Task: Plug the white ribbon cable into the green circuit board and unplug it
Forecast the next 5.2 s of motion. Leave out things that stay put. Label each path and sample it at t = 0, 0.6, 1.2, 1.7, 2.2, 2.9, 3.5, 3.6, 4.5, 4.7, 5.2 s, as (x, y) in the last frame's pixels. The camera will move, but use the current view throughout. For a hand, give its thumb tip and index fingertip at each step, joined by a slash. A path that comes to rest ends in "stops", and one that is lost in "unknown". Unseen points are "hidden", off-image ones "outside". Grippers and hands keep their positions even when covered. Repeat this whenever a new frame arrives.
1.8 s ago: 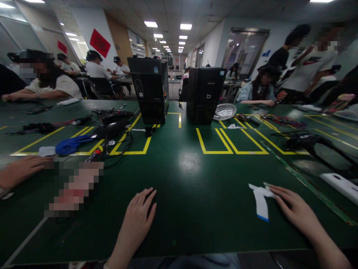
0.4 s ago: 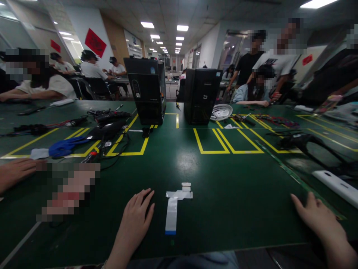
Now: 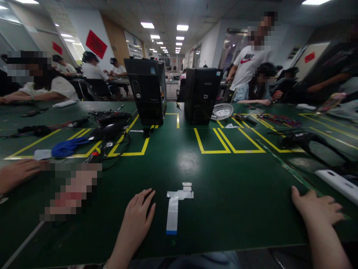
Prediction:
long green circuit board: (292, 173) (292, 171) (270, 178) (257, 173) (209, 169) (175, 177) (172, 178) stops
left hand: (153, 204)/(155, 191) (154, 204)/(155, 191) (154, 204)/(155, 192) (178, 206)/(184, 194) (192, 211)/(195, 196) (193, 216)/(195, 198) (193, 213)/(195, 195) (194, 211)/(196, 195) (194, 211)/(196, 195) (194, 210)/(196, 194) (191, 207)/(196, 194)
right hand: (298, 185)/(313, 195) (298, 188)/(311, 190) (306, 204)/(306, 197) (291, 194)/(291, 185) (239, 181)/(238, 170) (207, 190)/(207, 177) (203, 190)/(196, 179) (201, 191)/(194, 180) (201, 196)/(195, 184) stops

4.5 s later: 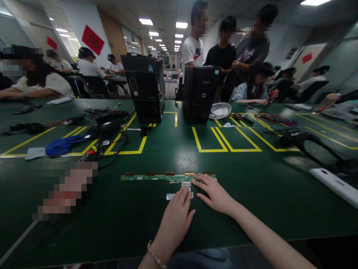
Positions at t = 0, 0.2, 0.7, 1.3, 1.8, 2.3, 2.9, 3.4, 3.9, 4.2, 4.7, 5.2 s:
white ribbon cable with blue end: (176, 198) (176, 197) (177, 197) (176, 197) (174, 200) (175, 200) (182, 198) (230, 179) (261, 168) (264, 164) (260, 167) (255, 170)
long green circuit board: (168, 178) (169, 178) (169, 177) (170, 177) (169, 175) (168, 175) (182, 175) (246, 175) (280, 172) (284, 169) stops
left hand: (191, 209)/(193, 193) (191, 208)/(193, 192) (187, 205)/(193, 192) (189, 206)/(194, 191) (148, 211)/(152, 198) (149, 204)/(152, 193) stops
right hand: (198, 194)/(192, 182) (198, 195)/(191, 182) (198, 196)/(191, 182) (198, 195)/(191, 181) (199, 193)/(191, 181) (193, 202)/(185, 188) (201, 212)/(193, 188) (245, 198)/(246, 183) (272, 181)/(278, 177) (277, 175)/(281, 173) unknown

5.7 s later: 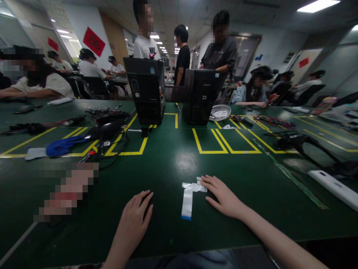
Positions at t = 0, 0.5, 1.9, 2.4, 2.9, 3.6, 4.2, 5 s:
white ribbon cable with blue end: (190, 191) (164, 204) (164, 204) (164, 204) (164, 204) (164, 204) (164, 204) (166, 202)
long green circuit board: (285, 171) (285, 171) (267, 167) (263, 172) (251, 167) (179, 169) (163, 179) (164, 178)
left hand: (151, 205)/(153, 193) (151, 205)/(153, 194) (151, 205)/(153, 194) (151, 205)/(153, 193) (151, 205)/(153, 193) (150, 205)/(153, 193) (150, 205)/(153, 193) (163, 206)/(167, 195)
right hand: (207, 197)/(199, 183) (186, 205)/(179, 187) (291, 187)/(294, 182) (295, 188)/(296, 184) (274, 179)/(278, 174) (203, 178)/(207, 166) (189, 190)/(193, 175) (192, 193)/(187, 179)

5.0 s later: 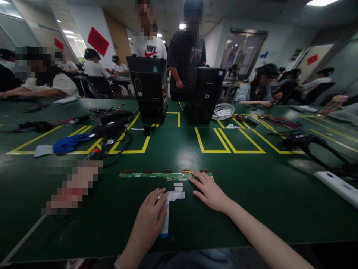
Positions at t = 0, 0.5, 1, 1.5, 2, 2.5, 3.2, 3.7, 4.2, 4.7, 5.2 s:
white ribbon cable with blue end: (168, 200) (173, 197) (174, 195) (174, 195) (173, 195) (173, 195) (172, 195) (171, 196) stops
left hand: (166, 204)/(169, 193) (188, 204)/(189, 192) (190, 203)/(189, 190) (190, 203)/(188, 189) (191, 204)/(188, 188) (187, 203)/(188, 188) (192, 202)/(188, 188) (192, 200)/(187, 187) (192, 200)/(187, 186) (191, 200)/(188, 187) (162, 196)/(162, 183)

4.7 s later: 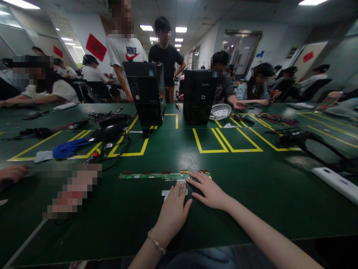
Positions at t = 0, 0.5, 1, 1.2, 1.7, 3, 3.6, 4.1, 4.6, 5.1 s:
white ribbon cable with blue end: (169, 197) (170, 199) (169, 199) (170, 199) (185, 201) hidden (276, 166) (276, 167) (278, 172) (255, 173)
long green circuit board: (165, 176) (165, 176) (163, 176) (163, 176) (181, 176) hidden (293, 170) (295, 171) stops
left hand: (189, 200)/(186, 187) (160, 197)/(160, 184) (148, 201)/(148, 190) (148, 201)/(148, 190) (148, 201)/(148, 190) (147, 202)/(148, 191) (131, 223)/(132, 240) (142, 202)/(146, 207) (139, 249)/(151, 249) (133, 207)/(136, 200)
right hand: (193, 195)/(186, 180) (193, 194)/(186, 179) (187, 202)/(179, 187) (188, 202)/(179, 187) (206, 210)/(196, 191) unknown

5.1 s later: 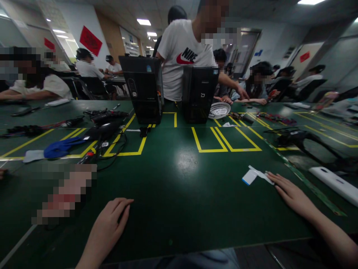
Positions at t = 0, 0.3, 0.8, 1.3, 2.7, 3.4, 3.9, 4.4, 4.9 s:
white ribbon cable with blue end: (254, 173) (219, 186) (167, 199) (169, 193) stops
long green circuit board: (296, 173) (296, 173) (296, 173) (296, 173) (280, 174) (278, 174) (234, 168) (182, 162) (178, 163)
left hand: (130, 209)/(133, 201) (133, 207)/(137, 196) (140, 207)/(146, 198) (173, 207)/(179, 196) (174, 208)/(179, 198) stops
right hand: (275, 186)/(266, 176) (239, 188)/(228, 180) (186, 193)/(176, 189) (201, 177)/(196, 169) (281, 184)/(289, 182) (300, 190)/(314, 198) unknown

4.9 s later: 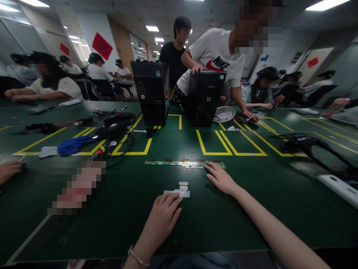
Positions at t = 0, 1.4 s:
long green circuit board: (185, 164) (169, 177)
left hand: (178, 208)/(184, 199) (189, 207)/(190, 193)
right hand: (206, 174)/(203, 165) (195, 191)/(189, 181)

